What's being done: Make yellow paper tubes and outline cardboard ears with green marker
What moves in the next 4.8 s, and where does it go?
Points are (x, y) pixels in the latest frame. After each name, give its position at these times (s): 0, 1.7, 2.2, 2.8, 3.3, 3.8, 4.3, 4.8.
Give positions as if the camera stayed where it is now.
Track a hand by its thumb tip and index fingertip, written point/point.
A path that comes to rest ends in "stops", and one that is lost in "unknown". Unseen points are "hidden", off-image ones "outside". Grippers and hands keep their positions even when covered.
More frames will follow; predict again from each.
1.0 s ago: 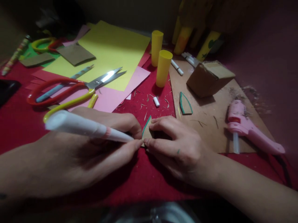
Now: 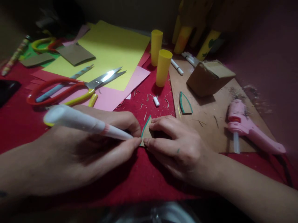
white marker with green tip: (90, 125) (87, 126) (94, 121) (90, 129) (87, 125) (90, 126) (93, 128) (95, 108)
left hand: (138, 137)/(124, 150) (139, 138)/(122, 150) (137, 134)/(128, 146) (138, 138)/(121, 153) (135, 137)/(121, 150) (137, 139)/(123, 155) (135, 139)/(125, 158) (134, 127)/(126, 141)

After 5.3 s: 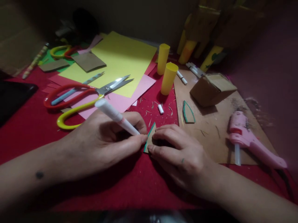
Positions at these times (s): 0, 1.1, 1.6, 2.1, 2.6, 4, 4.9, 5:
left hand: (146, 133)/(137, 147) (146, 131)/(138, 144) (146, 130)/(141, 141) (146, 131)/(141, 142) (146, 129)/(146, 138) (146, 131)/(141, 141) stops

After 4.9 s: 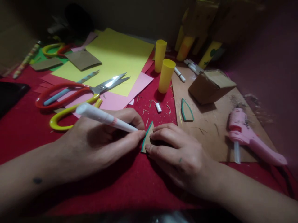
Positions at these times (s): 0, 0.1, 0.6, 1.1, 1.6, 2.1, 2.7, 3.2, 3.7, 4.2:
white marker with green tip: (108, 119) (108, 120) (107, 120) (104, 119) (107, 121) (106, 124) (106, 127) (101, 118) (110, 125) (108, 129)
left hand: (142, 131)/(138, 141) (142, 132)/(138, 142) (141, 131)/(140, 141) (141, 131)/(141, 140) (142, 132)/(140, 141) (139, 133)/(135, 146) (138, 136)/(133, 150) (138, 130)/(135, 143) (141, 137)/(137, 152) (140, 141)/(133, 157)

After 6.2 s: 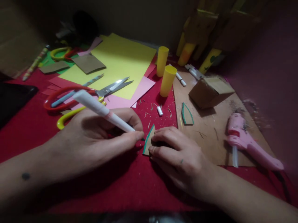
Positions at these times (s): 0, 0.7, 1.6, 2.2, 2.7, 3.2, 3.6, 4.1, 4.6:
white marker with green tip: (105, 113) (110, 174) (208, 155) (192, 148) (191, 146) (190, 149) (193, 149) (195, 151) (193, 148)
cardboard ear with green outline: (149, 141) (152, 132) (151, 141) stops
left hand: (145, 133)/(137, 145) (147, 140)/(151, 142) (143, 136)/(150, 135) (140, 143)/(152, 140) (139, 141)/(149, 142) (140, 137)/(150, 140) (139, 139)/(147, 143) (141, 139)/(151, 140) (141, 139)/(152, 140)
right hand: (156, 153)/(150, 157) (165, 149)/(155, 130) (174, 134)/(168, 128) (162, 133)/(161, 137) (161, 132)/(160, 132) (162, 133)/(160, 133) (162, 133)/(161, 134) (163, 135)/(162, 137) (161, 132)/(159, 137)

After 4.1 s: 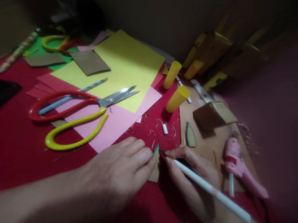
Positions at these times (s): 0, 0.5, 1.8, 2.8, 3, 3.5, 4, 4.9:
white marker with green tip: (203, 184) (204, 185) (204, 186) (208, 190) (204, 189) (204, 188) (200, 185) (208, 190)
right hand: (169, 159)/(167, 160) (168, 157)/(166, 163) (168, 159)/(167, 165) (169, 160)/(168, 165) (167, 159)/(166, 163) (167, 159)/(166, 162) (167, 158)/(165, 161) (169, 160)/(169, 167)

